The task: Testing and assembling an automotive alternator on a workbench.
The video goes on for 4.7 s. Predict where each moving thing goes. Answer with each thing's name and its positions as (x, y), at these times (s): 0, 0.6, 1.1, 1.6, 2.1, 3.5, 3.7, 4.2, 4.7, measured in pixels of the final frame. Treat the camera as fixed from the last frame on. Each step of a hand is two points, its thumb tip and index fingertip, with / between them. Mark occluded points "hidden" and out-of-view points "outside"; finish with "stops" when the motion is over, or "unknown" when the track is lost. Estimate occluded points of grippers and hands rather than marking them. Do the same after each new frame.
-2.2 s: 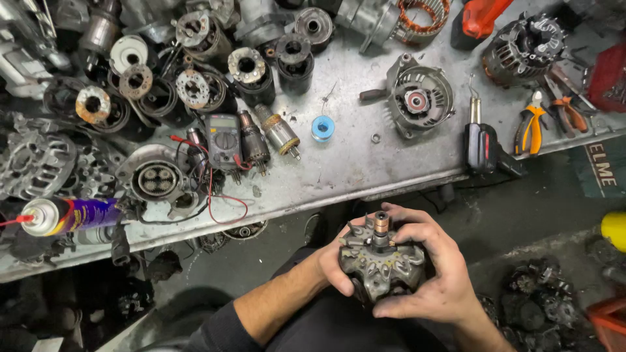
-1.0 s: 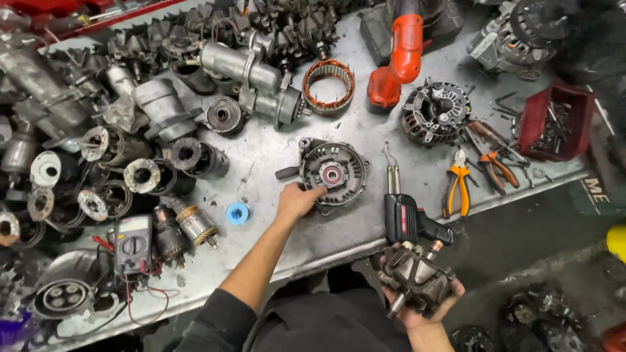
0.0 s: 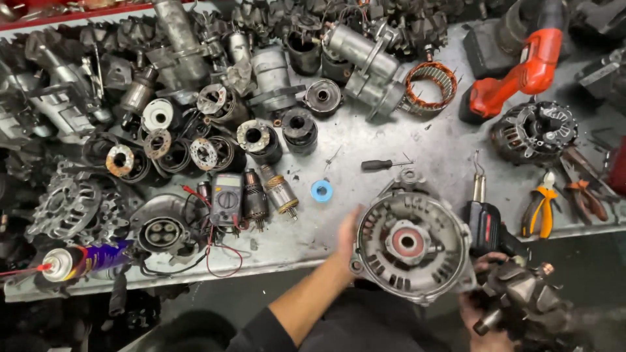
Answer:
claw-pole alternator rotor: (515, 296) (492, 276) (419, 259) (391, 285) (378, 308) (375, 292) (373, 288) (355, 269) (349, 268)
aluminium alternator front housing: (409, 242) (383, 245) (369, 258) (364, 270) (365, 285) (350, 266) (351, 268) (325, 256) (325, 258)
left hand: (351, 202)/(398, 212) (349, 207)/(404, 215) (351, 221)/(411, 230) (352, 236)/(408, 251) (358, 244)/(396, 261) (354, 248)/(389, 257) (340, 239)/(388, 254) (334, 239)/(367, 246) (332, 242)/(362, 246)
right hand: (514, 272)/(508, 259) (541, 324)/(525, 252) (402, 289)/(456, 248) (401, 323)/(444, 275) (383, 319)/(384, 289) (387, 322)/(405, 261) (389, 337)/(364, 288) (396, 300)/(406, 276) (364, 279)/(380, 275)

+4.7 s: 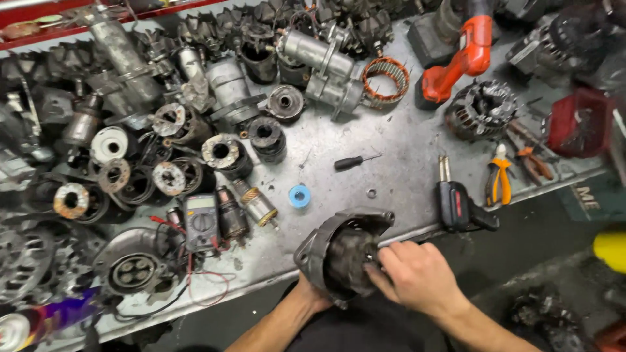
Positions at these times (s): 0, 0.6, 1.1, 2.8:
claw-pole alternator rotor: (352, 258) (356, 238) (351, 220) (353, 182)
aluminium alternator front housing: (328, 252) (332, 238) (335, 229) (358, 199)
left hand: (331, 235)/(361, 234) (326, 256)/(332, 230) (353, 261)/(308, 216) (342, 245)/(329, 232)
right hand: (370, 266)/(385, 260) (368, 220)/(381, 235) (353, 196)/(362, 213) (354, 157)/(355, 143)

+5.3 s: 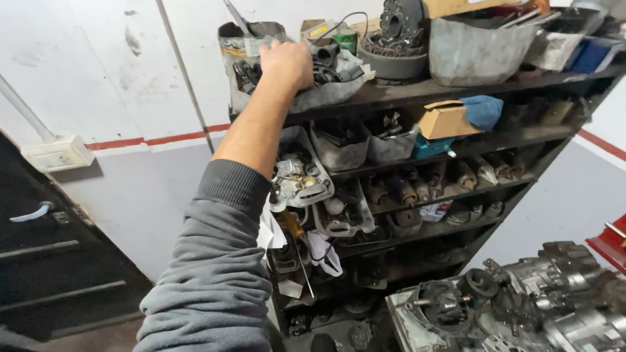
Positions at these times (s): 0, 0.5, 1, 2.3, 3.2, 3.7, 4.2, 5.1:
round metal spacer washer: hidden (320, 59) outside outside outside hidden hidden hidden
left hand: (301, 74)/(298, 59) (313, 56)/(311, 56) outside outside outside unknown

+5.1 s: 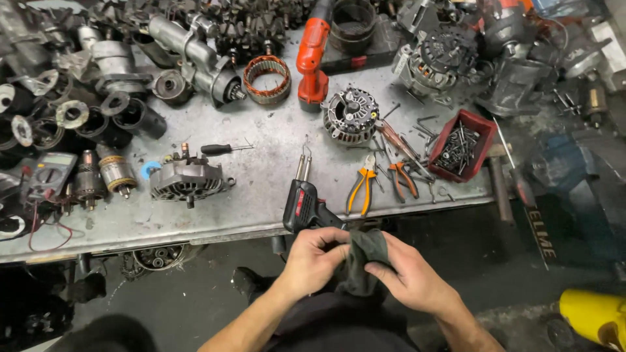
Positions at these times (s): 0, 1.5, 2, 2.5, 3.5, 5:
round metal spacer washer: (350, 250) (316, 271) (312, 270) (285, 272) (239, 235) (256, 192)
dark green rag: (365, 260) (330, 267) (327, 266) (295, 277) (250, 261) (322, 219)
left hand: (351, 248)/(356, 240) (314, 266)/(318, 264) (300, 268)/(310, 262) (268, 269)/(281, 254) (231, 243)/(234, 218) (263, 225)/(264, 210)
right hand: (369, 265)/(363, 242) (333, 283)/(327, 266) (321, 279)/(321, 266) (289, 291)/(285, 282) (237, 249)/(244, 239) (349, 200)/(339, 187)

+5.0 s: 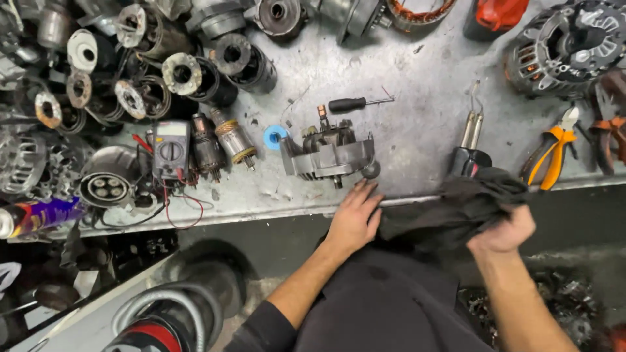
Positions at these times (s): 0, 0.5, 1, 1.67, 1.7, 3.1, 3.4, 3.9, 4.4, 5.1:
claw-pole alternator rotor: (329, 139) (329, 139) (329, 139) (329, 139) (329, 139) (320, 159) (319, 159) (319, 159) (321, 158) (342, 157)
aluminium alternator front housing: (331, 160) (331, 160) (331, 160) (331, 160) (331, 160) (339, 177) (339, 176) (338, 175) (338, 178) (362, 174)
round metal spacer washer: (371, 170) (366, 181) (373, 201) (352, 242) (353, 243) hidden (368, 213) (367, 212) hidden hidden
dark green rag: (460, 210) (427, 150) (365, 36) (347, 64) stops
left hand: (381, 210)/(382, 193) (371, 193)/(367, 179) (371, 208)/(369, 199) (341, 235)/(334, 230) (344, 238)/(336, 233) (355, 189)/(344, 160) (357, 187)/(346, 158) (355, 185)/(343, 158) (357, 188)/(348, 151) (361, 185)/(361, 153)

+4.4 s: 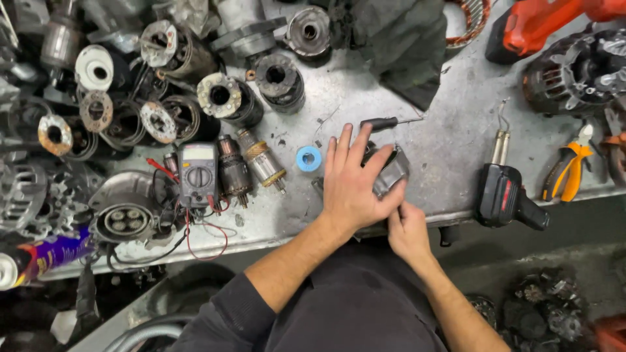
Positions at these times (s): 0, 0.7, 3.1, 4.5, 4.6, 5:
claw-pole alternator rotor: (368, 156) (376, 154) (356, 182) (436, 129) (435, 126) (433, 120)
aluminium alternator front housing: (387, 176) (395, 170) (368, 197) (460, 140) (461, 139) (450, 136)
black alternator pulley: hidden hidden hidden (503, 165) (488, 158) (474, 166)
left hand: (402, 185)/(389, 148) (405, 182)/(402, 149) (383, 202)/(364, 181) (487, 146)/(480, 117) (485, 148)/(477, 116) (468, 139)/(469, 114)
right hand: (389, 202)/(385, 201) (397, 189)/(388, 194) (534, 125)/(532, 116) (494, 177)/(518, 146) (481, 173)/(500, 142) (470, 176)/(482, 160)

